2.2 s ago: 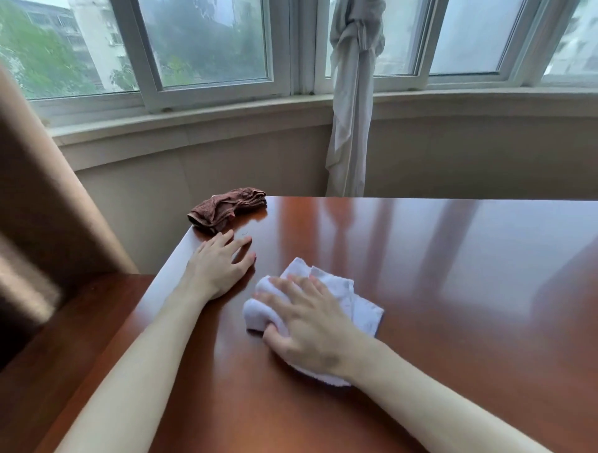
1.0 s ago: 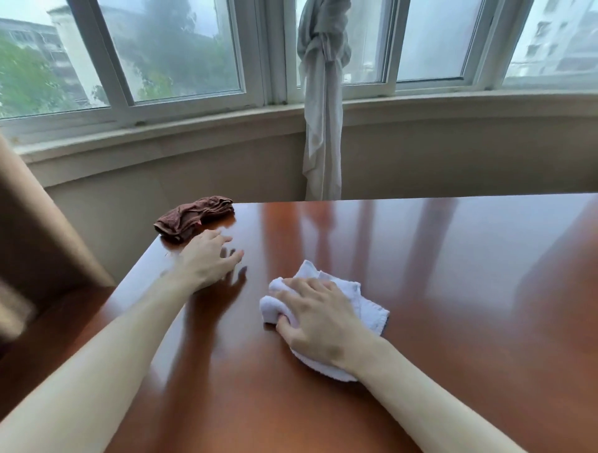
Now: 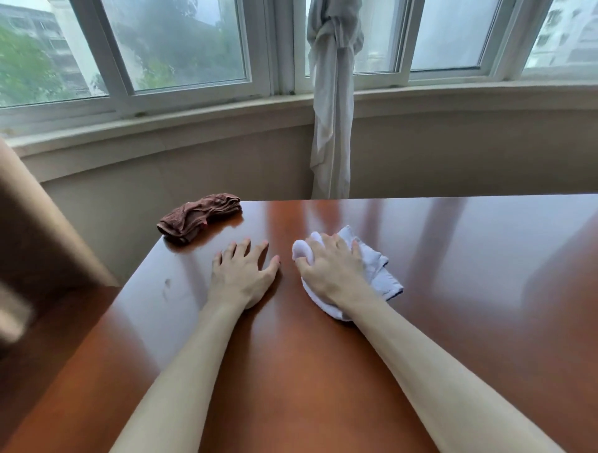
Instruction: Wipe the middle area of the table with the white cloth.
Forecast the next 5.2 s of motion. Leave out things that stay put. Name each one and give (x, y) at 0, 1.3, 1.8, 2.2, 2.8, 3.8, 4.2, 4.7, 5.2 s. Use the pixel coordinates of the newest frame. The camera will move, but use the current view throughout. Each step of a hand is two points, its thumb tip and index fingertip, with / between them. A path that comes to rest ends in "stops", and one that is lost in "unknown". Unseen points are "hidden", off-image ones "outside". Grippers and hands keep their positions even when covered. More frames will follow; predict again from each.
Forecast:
white cloth: (345, 273) (349, 216) (253, 381) (300, 369) outside outside (399, 400) (384, 236) (389, 270)
left hand: (275, 259)/(264, 241) (274, 261)/(266, 241) (228, 308)/(236, 295) (156, 443)/(165, 390) (163, 451)/(161, 396) outside/(289, 385) (304, 421)/(292, 367) (316, 257)/(305, 237) (316, 259)/(304, 239)
right hand: (303, 256)/(306, 251) (321, 203)/(326, 211) (180, 391)/(177, 336) (240, 359)/(250, 344) outside/(248, 438) outside/(318, 413) (330, 389)/(327, 353) (350, 219)/(351, 220) (349, 253)/(348, 247)

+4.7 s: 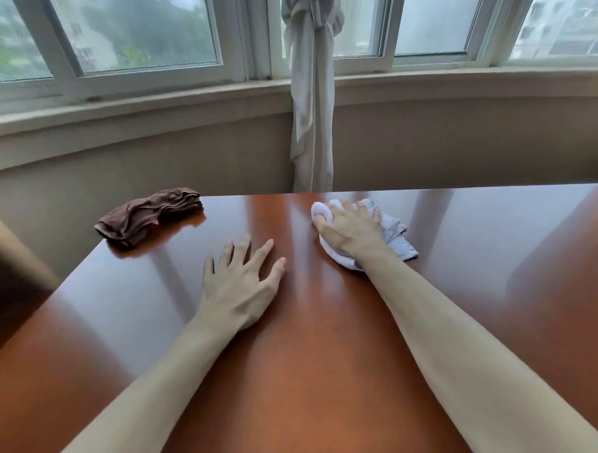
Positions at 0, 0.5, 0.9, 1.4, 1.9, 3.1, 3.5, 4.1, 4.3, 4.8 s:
white cloth: (363, 234) (365, 273) (381, 339) (359, 205) (406, 398) (365, 282) (376, 238) (386, 306) (412, 414) (382, 225)
right hand: (323, 215)/(326, 215) (319, 255)/(320, 248) (322, 315)/(316, 284) (330, 192)/(335, 202) (339, 384)/(323, 323) (318, 276)/(312, 258) (336, 226)/(337, 227) (334, 290)/(330, 266) (341, 412)/(320, 338) (347, 211)/(347, 210)

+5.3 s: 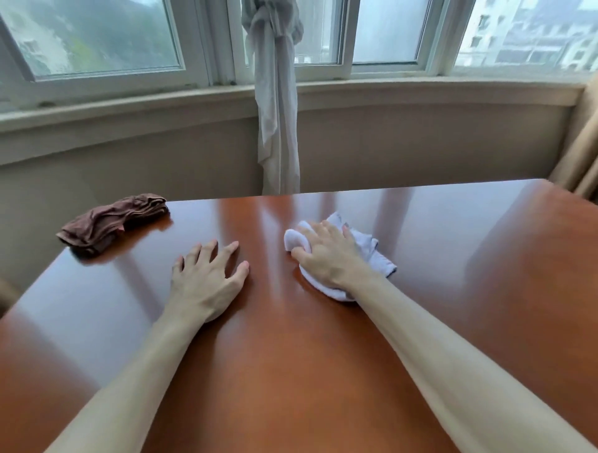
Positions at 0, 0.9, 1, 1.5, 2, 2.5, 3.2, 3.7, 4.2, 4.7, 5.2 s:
white cloth: (338, 257) (322, 206) (324, 213) (408, 433) (368, 406) (484, 448) (443, 416) outside (385, 323) (346, 206) (374, 322)
left hand: (245, 263)/(235, 242) (242, 262)/(234, 239) (242, 262)/(233, 240) (264, 315)/(257, 290) outside/(170, 427) outside/(278, 417) outside/(261, 411) outside/(261, 413) (299, 287)/(287, 260) (297, 263)/(286, 232) (295, 266)/(284, 240)
right hand: (299, 248)/(299, 241) (292, 194)/(297, 202) (292, 202)/(295, 206) (348, 431)/(320, 357) (303, 403)/(300, 360) (405, 411)/(403, 357) (371, 384)/(379, 340) outside/(328, 409) (351, 306)/(340, 292) (319, 190)/(322, 197) (321, 309)/(317, 285)

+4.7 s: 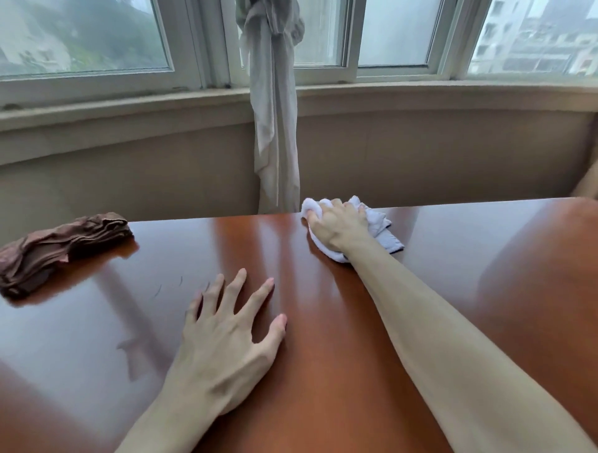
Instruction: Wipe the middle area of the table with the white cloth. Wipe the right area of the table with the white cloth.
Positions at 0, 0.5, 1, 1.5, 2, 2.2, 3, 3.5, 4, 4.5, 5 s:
white cloth: (349, 230) (388, 421) (288, 267) (375, 288) (419, 358) (399, 265) outside (397, 234) (475, 419) outside outside
left hand: (280, 318)/(269, 270) (279, 319)/(267, 279) (264, 312)/(240, 267) (275, 310)/(256, 273) (315, 311)/(303, 274) (321, 309)/(305, 270) (317, 311)/(301, 276) (320, 312)/(304, 272) (323, 315)/(303, 281) outside outside
right hand: (316, 210)/(320, 217) (308, 402)/(307, 354) (246, 259)/(251, 256) (327, 272)/(326, 258) (356, 335)/(352, 300) (359, 246)/(358, 239) outside/(371, 402) (366, 220)/(368, 219) (415, 400)/(387, 336) outside outside/(539, 444)

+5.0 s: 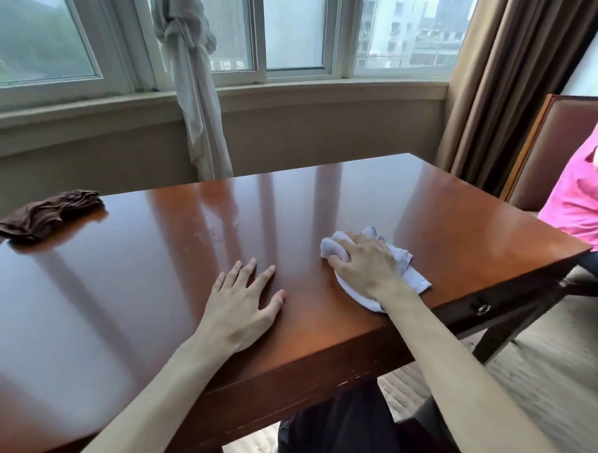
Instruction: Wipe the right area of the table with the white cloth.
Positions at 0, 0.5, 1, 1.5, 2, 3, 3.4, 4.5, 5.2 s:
white cloth: (374, 269) (308, 215) (307, 190) (325, 230) (320, 187) (415, 272) (393, 264) (325, 181) (336, 203)
left hand: (283, 291)/(274, 263) (265, 207)/(260, 201) (264, 210)/(257, 198) (263, 212)/(257, 200) (263, 210)/(257, 198) (303, 254)/(300, 232) (302, 255)/(299, 233) (280, 204)/(273, 192) (280, 207)/(273, 195)
right hand: (334, 256)/(331, 244) (274, 206)/(278, 202) (283, 181)/(284, 180) (294, 218)/(291, 209) (298, 176)/(300, 181) (378, 254)/(376, 239) (351, 250)/(350, 235) (303, 173)/(303, 175) (310, 192)/(308, 192)

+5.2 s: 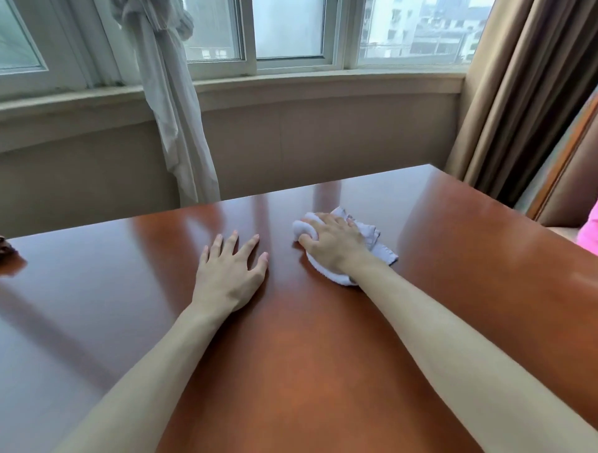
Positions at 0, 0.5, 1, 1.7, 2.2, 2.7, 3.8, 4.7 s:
white cloth: (343, 247) (339, 220) (373, 303) (352, 219) (374, 267) (358, 200) (495, 385) (429, 324)
left hand: (264, 255)/(255, 234) (264, 252)/(256, 232) (290, 243)/(283, 227) (292, 241)/(284, 221) (292, 245)/(286, 225) (293, 242)/(287, 220) (305, 362)/(307, 319) (307, 320)/(312, 289)
right hand: (307, 234)/(304, 227) (309, 212)/(306, 207) (330, 296)/(317, 270) (323, 208)/(321, 209) (338, 253)/(330, 240) (333, 186)/(333, 196) (438, 351)/(421, 314) (384, 305)/(368, 279)

